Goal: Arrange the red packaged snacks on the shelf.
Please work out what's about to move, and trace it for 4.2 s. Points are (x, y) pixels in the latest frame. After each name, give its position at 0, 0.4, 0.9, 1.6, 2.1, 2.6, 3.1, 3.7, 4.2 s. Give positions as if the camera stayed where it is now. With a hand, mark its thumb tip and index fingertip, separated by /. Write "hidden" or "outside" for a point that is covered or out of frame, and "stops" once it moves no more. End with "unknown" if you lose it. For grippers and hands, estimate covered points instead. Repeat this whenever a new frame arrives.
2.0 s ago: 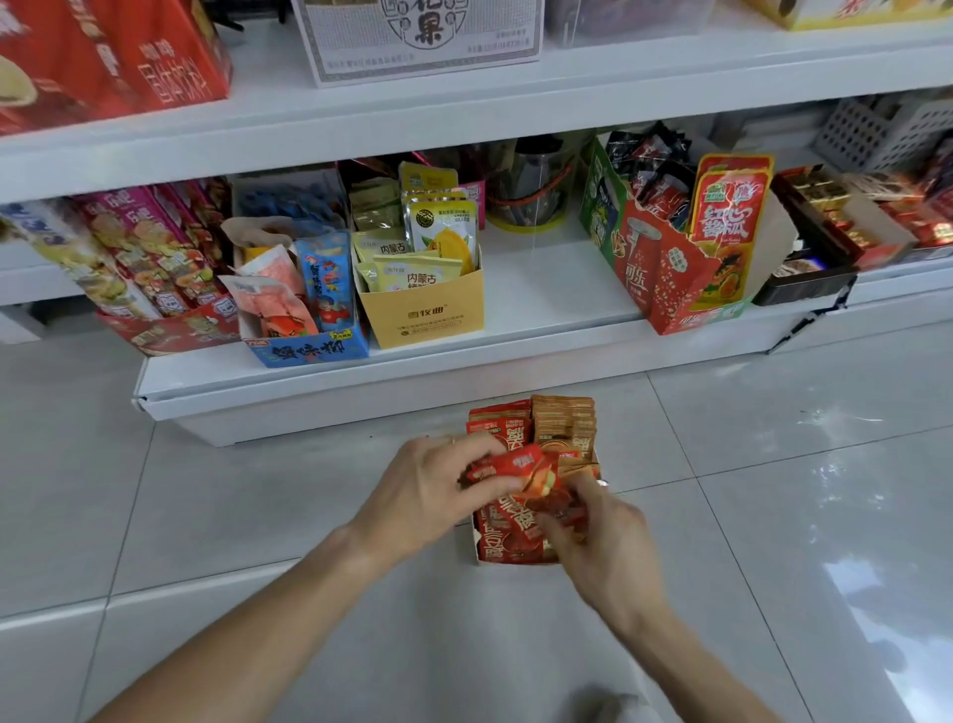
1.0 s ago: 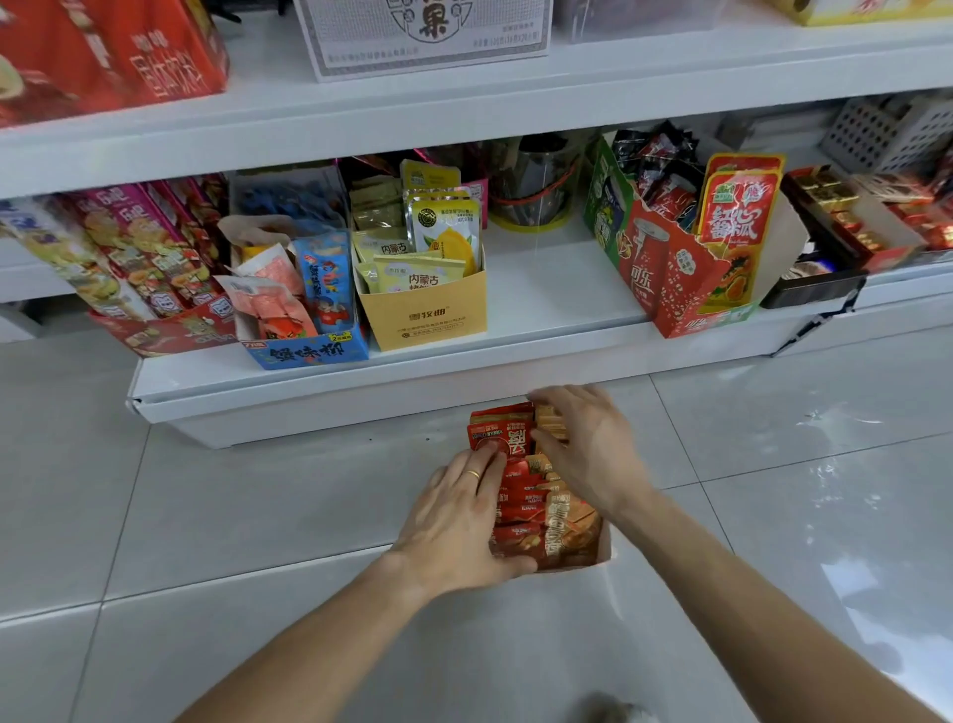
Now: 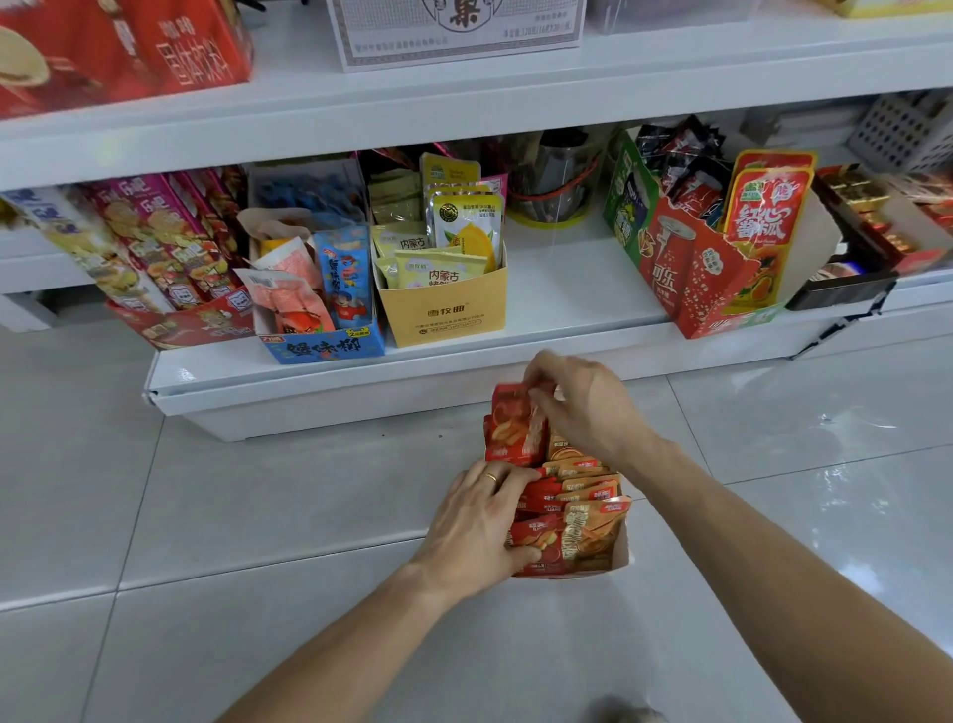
red snack packet: (515, 425) (611, 389) (615, 485) (517, 534) (538, 548) stops
bunch of red snack packets: (525, 421) (525, 421) (526, 435) (489, 389) (525, 384) (568, 431) (587, 432) (594, 421) (582, 432)
gold snack packet: hidden hidden hidden hidden hidden (510, 404) (525, 411) (514, 441) (506, 411)
red snack packet: hidden hidden hidden hidden hidden (490, 382) (494, 377) (480, 384) (473, 395)
left hand: (546, 547)/(537, 462) (506, 441)/(480, 405) (510, 420)/(506, 418) (438, 374)/(432, 366) (476, 411)/(480, 406) (535, 442)/(546, 435) (549, 421)/(537, 386) (530, 404)/(534, 380) (562, 436)/(526, 388)
right hand: (536, 388)/(532, 379) (633, 434)/(659, 370) (616, 538)/(639, 477) (539, 564)/(533, 558) (596, 471)/(599, 422) (562, 412)/(572, 356) (587, 413)/(589, 377) (560, 478)/(582, 451) (552, 494)/(565, 416)

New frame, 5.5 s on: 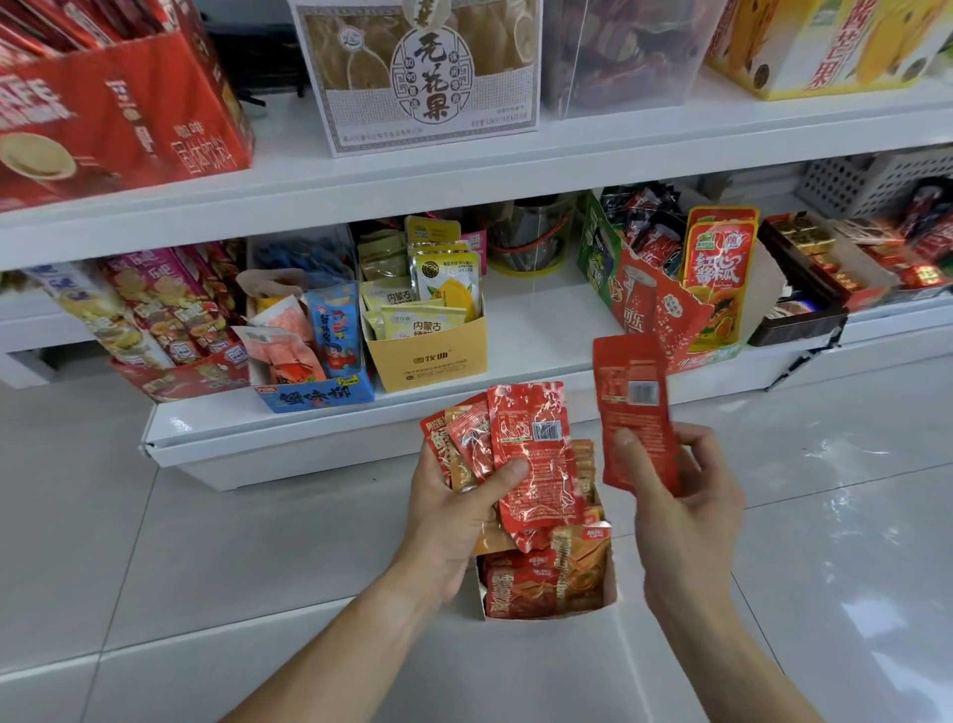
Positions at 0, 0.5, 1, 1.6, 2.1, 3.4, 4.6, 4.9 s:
bunch of red snack packets: (518, 459) (550, 445) (531, 446) (535, 442) (538, 427) (522, 584) (517, 573) (517, 573)
gold snack packet: (484, 522) (496, 508) (497, 501) (483, 493) (483, 464) (445, 539) (494, 485) (507, 470)
red snack packet: (442, 443) (450, 434) (445, 434) (434, 428) (426, 421) (417, 471) (517, 451) (558, 442)
left hand: (532, 473)/(485, 434) (519, 470)/(496, 435) (520, 459)/(497, 424) (504, 451)/(478, 412) (513, 434)/(468, 401) (440, 507)/(437, 488) (472, 417)/(506, 509) (506, 428)/(522, 440)
right hand: (621, 431)/(636, 431) (589, 458)/(586, 443) (540, 489)/(556, 449) (533, 483)/(574, 423) (577, 466)/(577, 452) (525, 611)/(516, 580) (547, 463)/(553, 446) (573, 460)/(580, 460)

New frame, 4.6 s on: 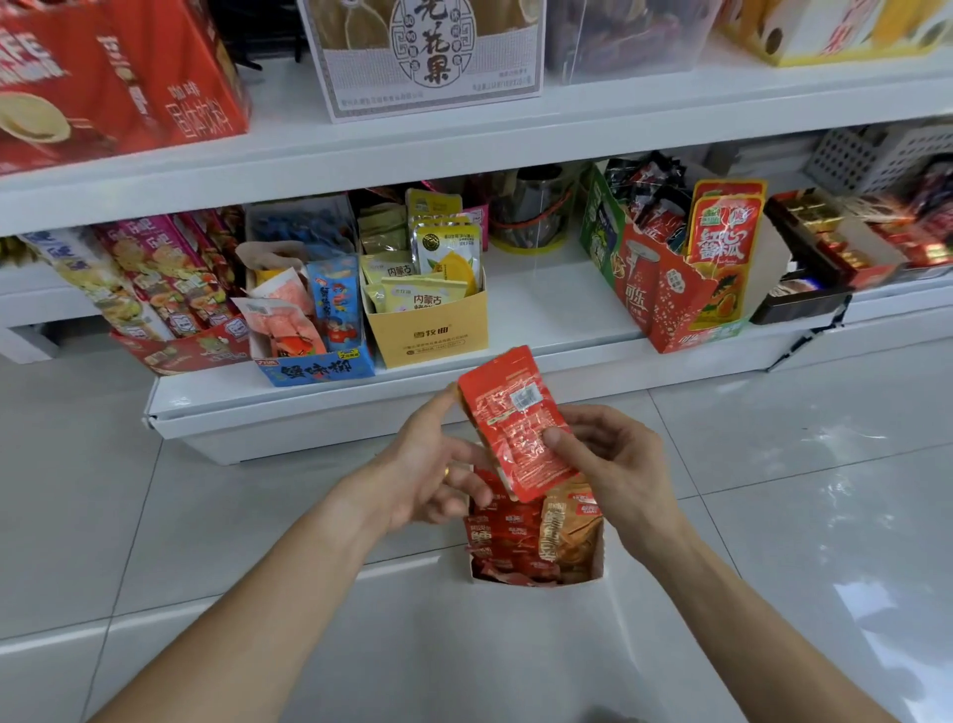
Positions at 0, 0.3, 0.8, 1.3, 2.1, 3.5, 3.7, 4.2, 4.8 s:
gold snack packet: (493, 459) (509, 441) (512, 444) (549, 451) (542, 438) (570, 516) stops
red snack packet: (517, 423) (557, 415) (637, 429) (600, 483) (660, 522) (672, 605) (643, 571) (552, 510) (511, 520)
left hand: (472, 389)/(504, 481) (505, 399)/(521, 413) (485, 395)/(506, 418) (553, 426)/(534, 405) (527, 440)/(521, 426) (524, 548)/(561, 519) (527, 535)/(539, 501) (531, 542)/(524, 476) (486, 530)/(482, 462)
right hand: (546, 435)/(552, 419) (572, 432)/(578, 434) (663, 449)/(664, 439) (641, 469)/(642, 441) (662, 448)/(653, 458) (587, 484)/(615, 494) (639, 478)/(612, 482) (568, 501)/(572, 474) (524, 562)/(504, 539)

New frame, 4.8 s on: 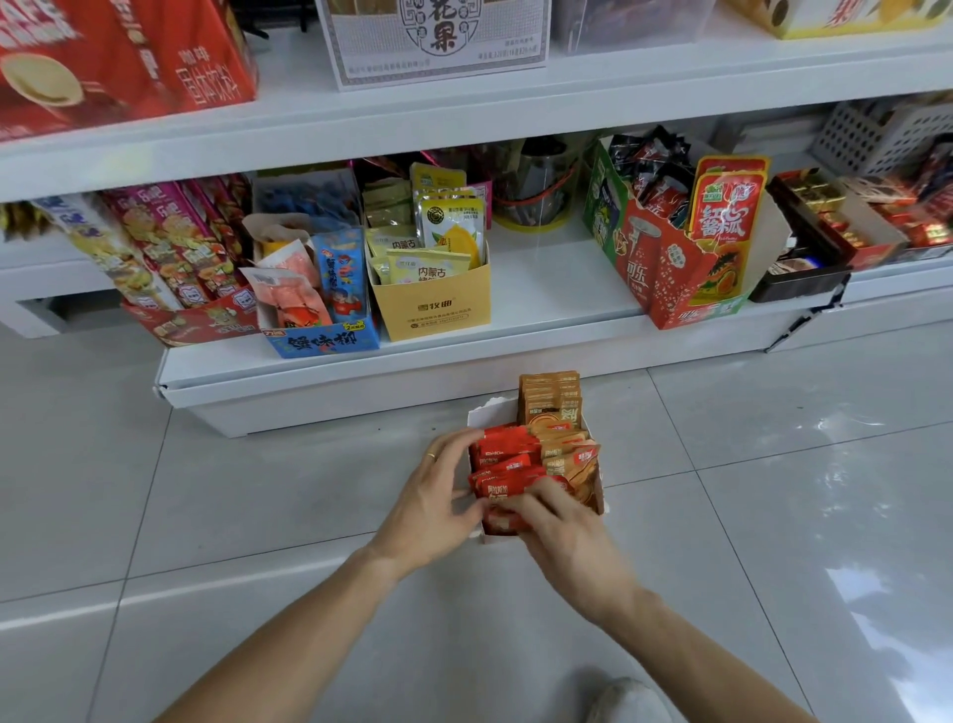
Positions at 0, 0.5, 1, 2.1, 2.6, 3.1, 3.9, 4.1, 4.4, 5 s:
left hand: (486, 497)/(483, 432) (525, 500)/(502, 430) (536, 506)/(508, 419) (529, 512)/(534, 482) (524, 513)/(529, 474) (537, 512)/(530, 475) (559, 507)/(536, 451) (554, 503)/(538, 450) (554, 515)/(524, 417) (512, 489)/(511, 421)
right hand: (523, 527)/(504, 505) (541, 502)/(537, 488) (577, 415)/(564, 379) (575, 484)/(562, 448) (570, 491)/(564, 468) (531, 497)/(547, 424) (558, 453)/(553, 451) (570, 413)/(553, 413) (572, 420)/(567, 417) (565, 481)/(562, 438)

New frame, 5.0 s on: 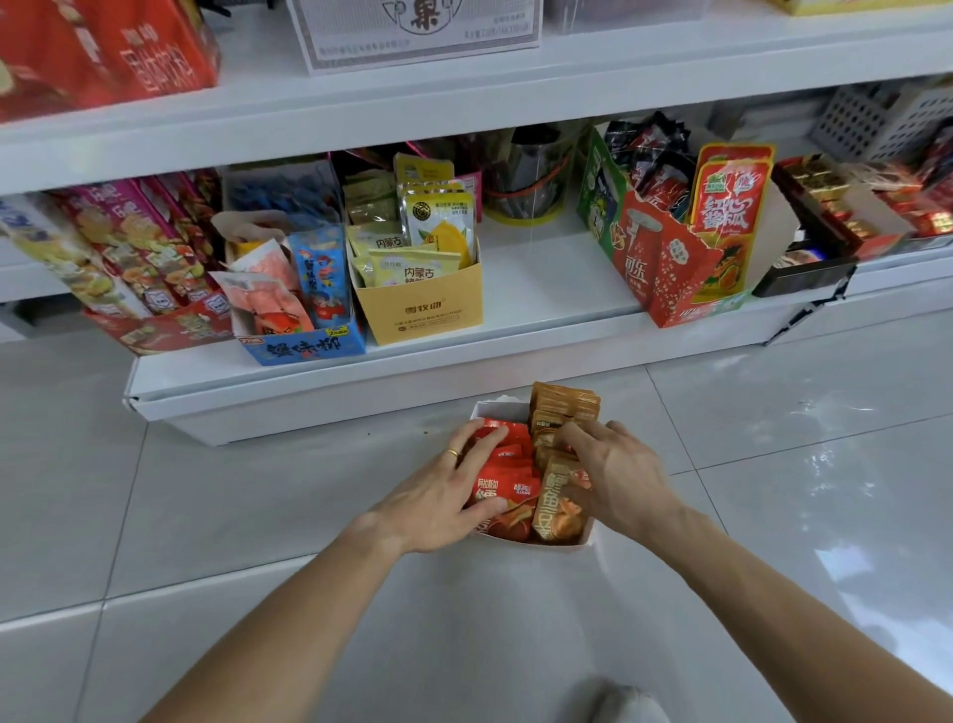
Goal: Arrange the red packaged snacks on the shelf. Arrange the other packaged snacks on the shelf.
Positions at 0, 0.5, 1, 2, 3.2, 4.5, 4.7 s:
red display box of red and gold snack packets: (533, 467) (528, 464) (529, 463) (541, 472) (553, 253) (540, 245) (540, 245)
red snack packet: (508, 496) (508, 496) (508, 496) (515, 520) (544, 249) (521, 240) (521, 240)
red and green carton of dark snack packets: (679, 227) (679, 227) (679, 227) (679, 227) (679, 227) (704, 225) (701, 234)
left hand: (509, 500)/(507, 428) (507, 534)/(479, 414) (501, 507)/(477, 417) (494, 533)/(494, 483) (515, 299)/(505, 329) (750, 209)/(714, 192) (707, 198)/(682, 192)
right hand: (564, 488)/(560, 444) (555, 514)/(572, 454) (580, 494)/(561, 463) (598, 517)/(588, 486) (626, 247)/(599, 260) (770, 174)/(782, 192) (756, 197)/(770, 212)

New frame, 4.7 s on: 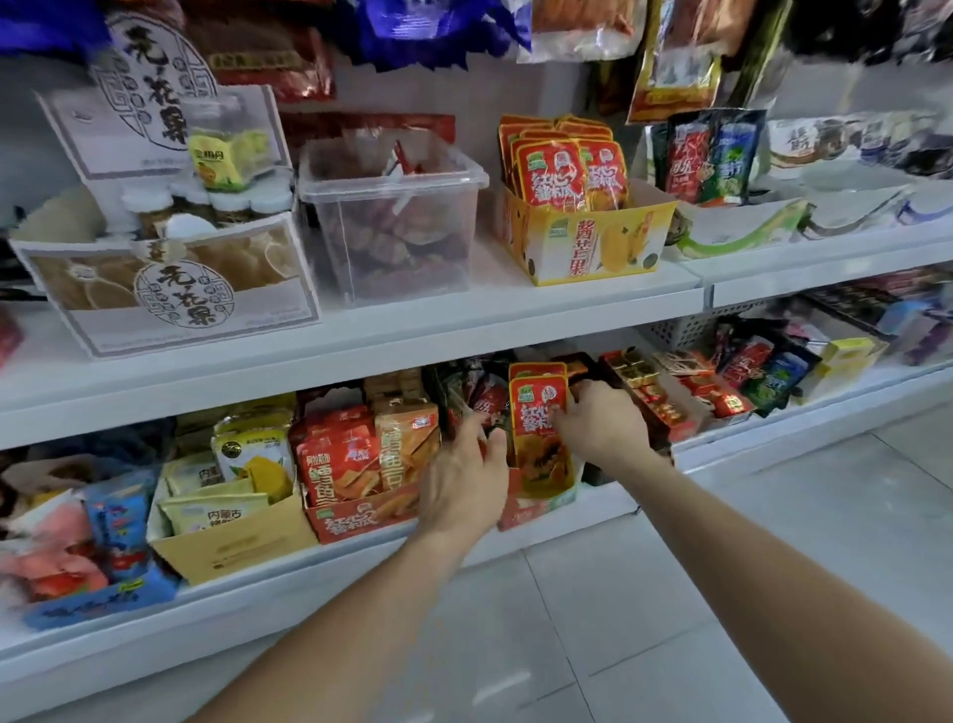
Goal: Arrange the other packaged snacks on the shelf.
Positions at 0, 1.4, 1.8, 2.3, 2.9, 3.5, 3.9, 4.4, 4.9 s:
red and green carton of dark snack packets: (514, 443) (557, 678) (562, 688) (562, 688) (562, 688) (562, 688) (546, 685) (597, 630) (504, 443)
stack of red and yellow snack pouches: (541, 426) (580, 697) outside (494, 587) (428, 593) (486, 620) (459, 587) (401, 504) (331, 534)
clear sausage snack packet: hidden outside outside outside (554, 689) (521, 624) (466, 625) (383, 568) (251, 641)
left hand: (498, 423)/(487, 410) (556, 722)/(541, 668) outside/(523, 631) (522, 633)/(511, 596) (459, 611)/(449, 581) (542, 604)/(530, 596) (495, 604)/(479, 598) (419, 541)/(404, 526) (344, 576)/(321, 566)
right hand: (555, 408)/(568, 421) (591, 683)/(578, 597) (601, 722)/(580, 676) (585, 621)/(585, 606) (537, 712)/outside (523, 650)/(524, 595) (596, 699)/(611, 691) (680, 659)/(679, 674) (544, 406)/(565, 430)

